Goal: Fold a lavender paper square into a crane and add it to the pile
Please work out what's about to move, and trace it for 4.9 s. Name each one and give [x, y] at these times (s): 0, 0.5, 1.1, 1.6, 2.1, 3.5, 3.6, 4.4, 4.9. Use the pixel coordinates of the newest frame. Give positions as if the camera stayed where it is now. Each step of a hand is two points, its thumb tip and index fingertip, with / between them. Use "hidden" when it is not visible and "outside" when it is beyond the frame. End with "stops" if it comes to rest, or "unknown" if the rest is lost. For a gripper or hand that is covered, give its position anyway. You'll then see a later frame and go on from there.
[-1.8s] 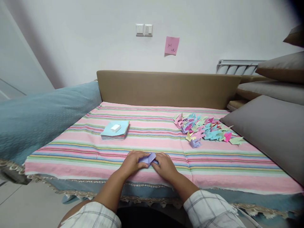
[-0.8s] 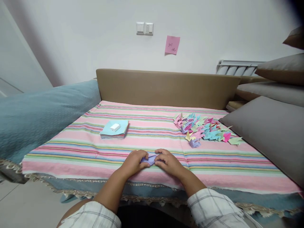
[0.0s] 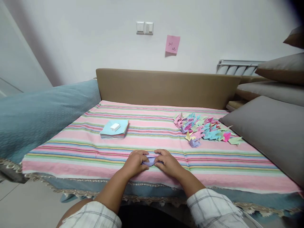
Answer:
right hand: [156, 164]/[153, 164] [157, 165]/[153, 163] [160, 162]/[156, 162] [165, 161]/[161, 157] [154, 162]/[154, 158] [149, 163]/[148, 162] [149, 164]/[148, 162] [149, 164]/[147, 160] [152, 162]/[149, 162]

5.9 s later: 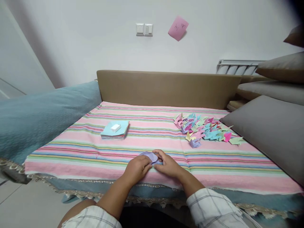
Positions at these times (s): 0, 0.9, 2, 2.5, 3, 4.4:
right hand: [155, 166]/[152, 153] [156, 162]/[154, 163] [158, 162]/[157, 163] [159, 161]/[156, 161] [159, 162]/[157, 163] [158, 164]/[158, 162]

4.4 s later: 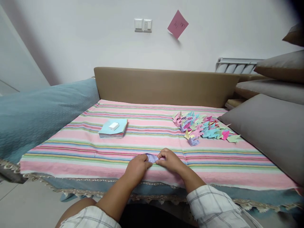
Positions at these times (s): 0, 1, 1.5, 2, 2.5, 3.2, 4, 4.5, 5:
lavender folded paper: [152, 158] [150, 159] [146, 158] stops
left hand: [150, 162]/[147, 166] [147, 163]/[149, 162] [141, 161]/[140, 162] [142, 161]/[140, 162] [141, 160]/[138, 162] [136, 161]/[136, 161] [136, 159]/[134, 162] [136, 160]/[134, 160] [128, 160]/[133, 159]
right hand: [157, 162]/[157, 160] [154, 160]/[157, 161] [154, 160]/[152, 157] [148, 163]/[147, 159] [149, 161]/[148, 160] [146, 173]/[140, 164] stops

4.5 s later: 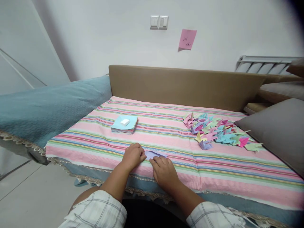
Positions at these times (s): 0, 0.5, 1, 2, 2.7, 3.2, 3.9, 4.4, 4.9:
lavender folded paper: [152, 155] [153, 154] [155, 154] [156, 155] [155, 154] [157, 154] [158, 151] [158, 154] [157, 155]
left hand: [144, 156]/[142, 156] [138, 155]/[142, 155] [147, 170]/[156, 162] [148, 170]/[158, 161] [148, 172]/[157, 161] [149, 169]/[157, 160] [157, 163]/[156, 161] [155, 161]/[156, 159] [154, 160]/[153, 161]
right hand: [153, 169]/[150, 159] [153, 169]/[150, 159] [160, 166]/[156, 161] [164, 164]/[160, 159] [163, 157]/[165, 157] [166, 155]/[165, 151] [168, 156]/[163, 147] [161, 158]/[162, 159] [161, 156]/[161, 158]

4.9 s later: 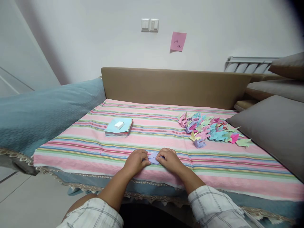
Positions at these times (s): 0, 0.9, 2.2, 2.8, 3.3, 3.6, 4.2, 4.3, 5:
left hand: [150, 162]/[148, 163] [150, 162]/[149, 163] [145, 161]/[149, 160] [151, 167]/[156, 163] [152, 168]/[156, 163] [152, 168]/[156, 164] [153, 170]/[159, 163] stops
right hand: [156, 158]/[157, 159] [156, 158]/[157, 159] [156, 159]/[157, 159] [158, 157]/[158, 158] [162, 155]/[161, 156] [163, 154]/[163, 156] [166, 152]/[166, 155] stops

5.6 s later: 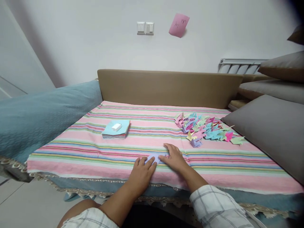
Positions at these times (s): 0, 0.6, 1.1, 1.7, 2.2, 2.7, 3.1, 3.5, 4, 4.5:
left hand: [151, 170]/[157, 163] [151, 170]/[157, 163] [150, 170]/[157, 163] [147, 174]/[155, 164] [141, 170]/[142, 167] [150, 175]/[157, 164] [150, 176]/[157, 164] [150, 168]/[156, 164] [147, 160]/[149, 162] [152, 167]/[157, 158]
right hand: [160, 156]/[163, 144] [167, 155]/[165, 145] [166, 158]/[159, 154] [161, 175]/[153, 162] [162, 176]/[153, 164] [163, 175]/[155, 163] [166, 168]/[162, 159] [163, 164]/[160, 158] [160, 165]/[156, 158] [161, 154]/[160, 154]

